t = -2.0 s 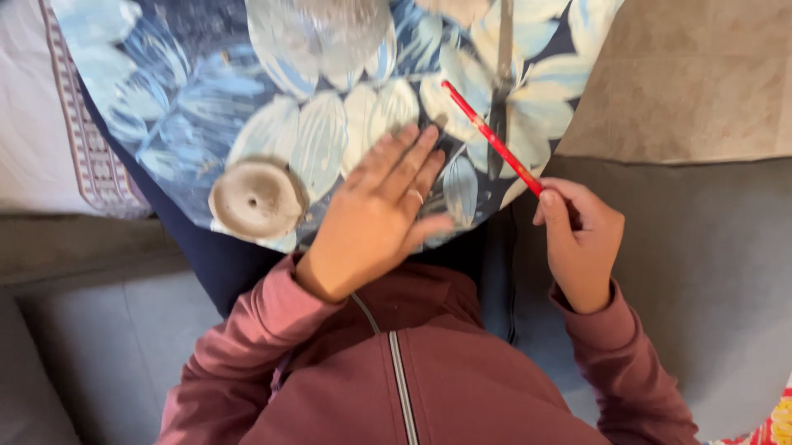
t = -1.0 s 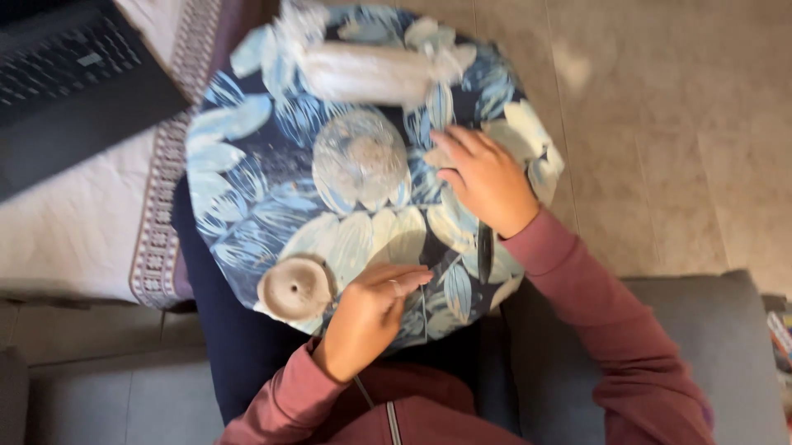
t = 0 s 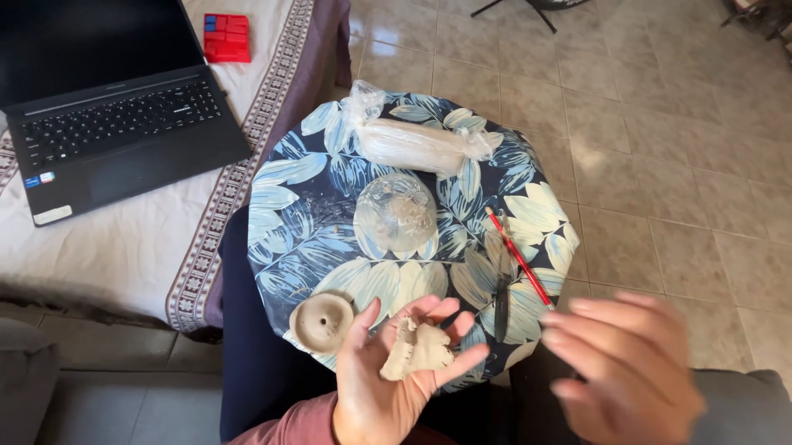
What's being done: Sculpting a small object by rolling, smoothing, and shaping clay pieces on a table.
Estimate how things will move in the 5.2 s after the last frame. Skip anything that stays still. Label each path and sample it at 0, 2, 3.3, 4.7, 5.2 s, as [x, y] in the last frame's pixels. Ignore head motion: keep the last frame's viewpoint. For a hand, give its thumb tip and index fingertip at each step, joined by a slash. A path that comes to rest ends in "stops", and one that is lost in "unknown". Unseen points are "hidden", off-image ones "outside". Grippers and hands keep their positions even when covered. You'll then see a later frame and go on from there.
lump of beige clay: [417, 349] [419, 405] hidden [424, 312] [478, 287]
left hand: [374, 302]/[433, 298] [412, 350]/[452, 381] [396, 244]/[444, 264] [396, 240]/[425, 291] [517, 308]/[504, 230]
right hand: [550, 383]/[549, 336] [654, 441]/[593, 376] [407, 319]/[404, 243] [535, 279]/[468, 243] [510, 233]/[474, 219]

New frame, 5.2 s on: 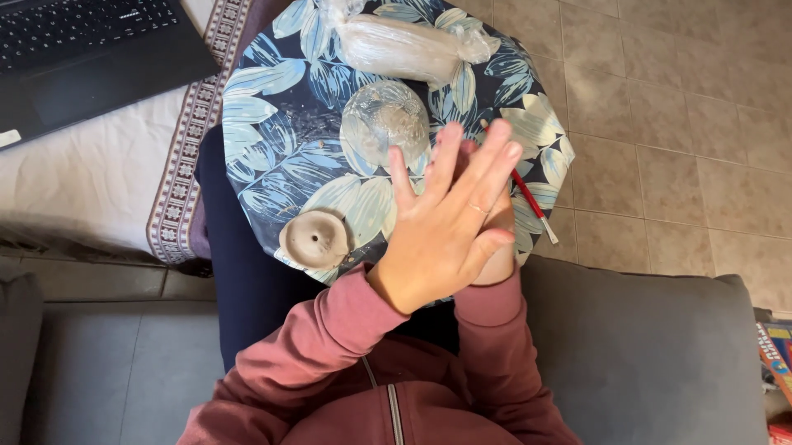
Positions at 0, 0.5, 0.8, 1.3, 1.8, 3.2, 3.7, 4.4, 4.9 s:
lump of beige clay: [476, 212] [523, 192] [456, 191] [462, 194] [469, 196] [414, 202] hidden hidden hidden
small clay scrap: hidden hidden hidden hidden hidden hidden hidden [421, 244] [403, 222]
left hand: [516, 230]/[506, 149] [412, 175]/[426, 110] [417, 168]/[442, 161] [422, 153]/[447, 205] [401, 152]/[426, 159] [378, 146]/[413, 161] [460, 205]/[462, 152] [307, 226]/[384, 179] [315, 200]/[342, 194]
right hand: [511, 153]/[474, 138] [565, 145]/[534, 176] [541, 172]/[435, 156] [574, 186]/[500, 180] [488, 154]/[488, 115] [490, 220]/[399, 179] [486, 163]/[417, 133] [517, 152]/[490, 205] [381, 256]/[375, 225]

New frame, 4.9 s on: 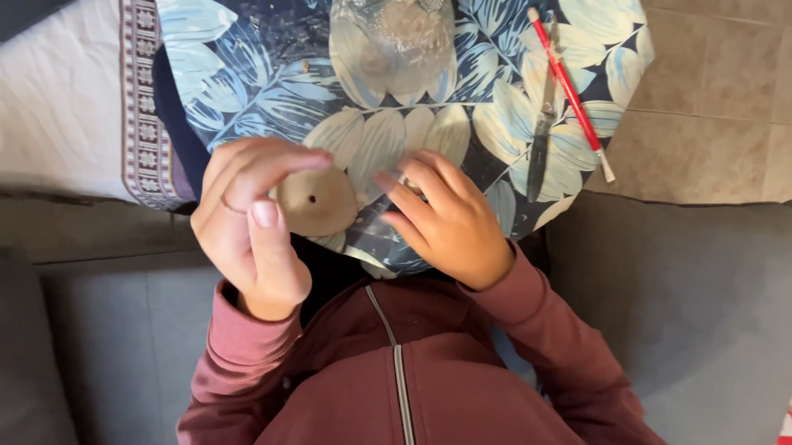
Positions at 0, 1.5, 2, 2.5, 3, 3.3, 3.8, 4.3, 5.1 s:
red paintbrush: [570, 94] [564, 43] [555, 46] [541, 40] [528, 39] [521, 38] [508, 37] [497, 38] [562, 77]
lump of beige clay: hidden [440, 194] [448, 193] [445, 194] [444, 199] [444, 200] [444, 199] [424, 218] [593, 156]
left hand: [278, 192]/[322, 161] [431, 167]/[430, 177] [445, 171]/[447, 174] [442, 169]/[445, 174] [441, 172]/[444, 176] [442, 173]/[445, 176] [444, 175]/[445, 174] [392, 159]/[414, 223] [404, 174]/[505, 141]
right hand: [386, 211]/[377, 175] [563, 65]/[571, 55] [565, 55]/[569, 49] [554, 44]/[554, 25] [519, 27]/[523, 26] [522, 18]/[518, 10] [493, 49]/[492, 28] [500, 37]/[502, 7] [607, 146]/[616, 130]

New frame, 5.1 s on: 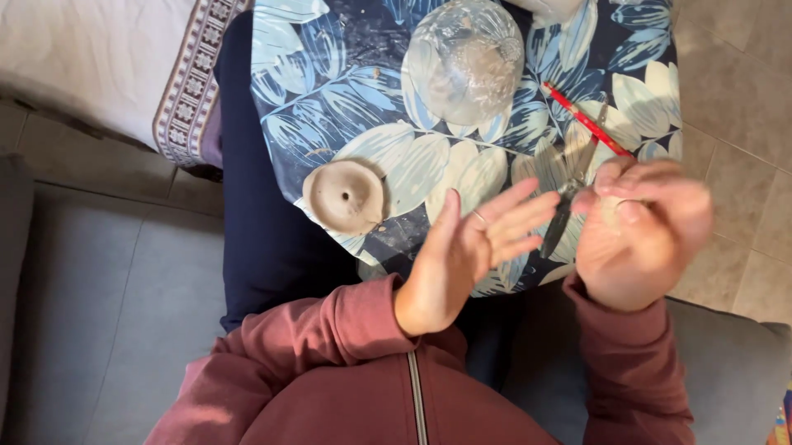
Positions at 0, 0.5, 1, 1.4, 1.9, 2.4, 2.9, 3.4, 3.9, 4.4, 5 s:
lump of beige clay: [618, 213] [527, 229] [454, 243] [472, 227] [573, 204] [673, 173] [608, 249] [505, 251] hidden hidden [579, 261]
left hand: [445, 189]/[539, 184] [443, 194]/[525, 203] [440, 182]/[464, 242] [437, 187]/[491, 214] [447, 184]/[547, 195] [448, 189]/[511, 208] [445, 176]/[524, 194] [466, 195]/[514, 214] [482, 216]/[474, 149] [458, 197]/[473, 222] [433, 206]/[494, 165]
right hand: [631, 206]/[642, 194] [641, 226]/[627, 256] [558, 276]/[510, 258] [436, 279]/[439, 216] [541, 198]/[566, 158] [698, 141]/[692, 138] [691, 263]/[557, 234] [540, 296]/[459, 208] [657, 315]/[551, 279] [517, 295]/[487, 259] [508, 249]/[530, 248]

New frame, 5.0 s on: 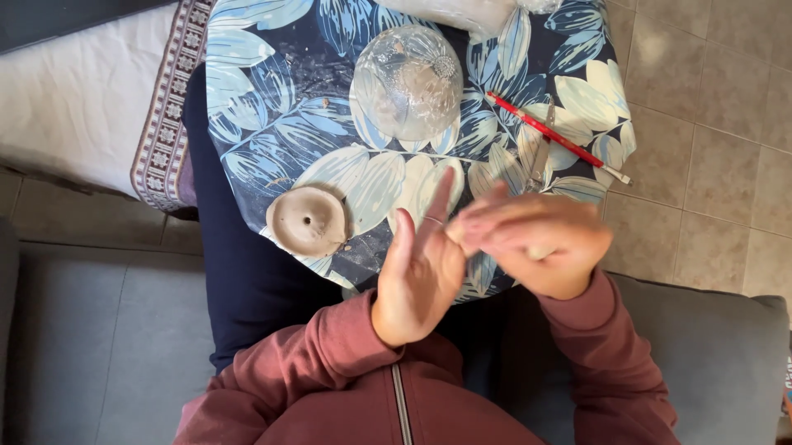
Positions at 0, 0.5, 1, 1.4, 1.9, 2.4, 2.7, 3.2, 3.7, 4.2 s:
lump of beige clay: [541, 248] [466, 230] [410, 216] [367, 213] hidden hidden hidden [461, 243] [507, 236] hidden
left hand: [401, 212]/[456, 167] [417, 198]/[474, 178] [392, 183]/[433, 171] [355, 176]/[385, 179] [480, 293]/[477, 214] [481, 234]/[481, 210] [469, 226]/[448, 178] [448, 255]/[438, 188] [406, 281]/[430, 198] [411, 241]/[478, 222]
right hand: [475, 246]/[492, 241] [547, 202]/[567, 235] [450, 286]/[419, 252] [485, 248]/[461, 246] [502, 211]/[410, 195] [477, 240]/[438, 199] [465, 238]/[453, 202] [492, 234]/[455, 204] [520, 242]/[490, 230] [518, 216]/[513, 273]

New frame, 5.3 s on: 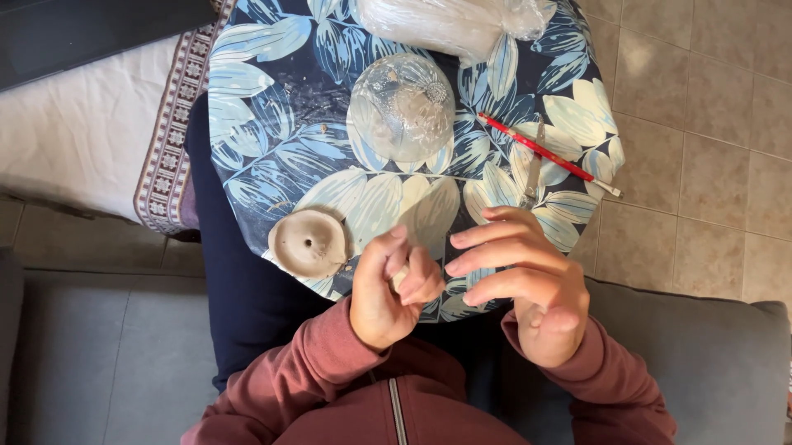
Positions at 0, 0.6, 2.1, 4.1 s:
lump of beige clay: [402, 276] hidden [503, 307] [397, 331]
left hand: [392, 230]/[381, 278] [401, 230]/[454, 196] [496, 300]/[514, 202] [383, 312]/[321, 181]
right hand: [566, 322]/[468, 306] [417, 274]/[396, 252] [544, 250]/[551, 193] [435, 310]/[433, 267]

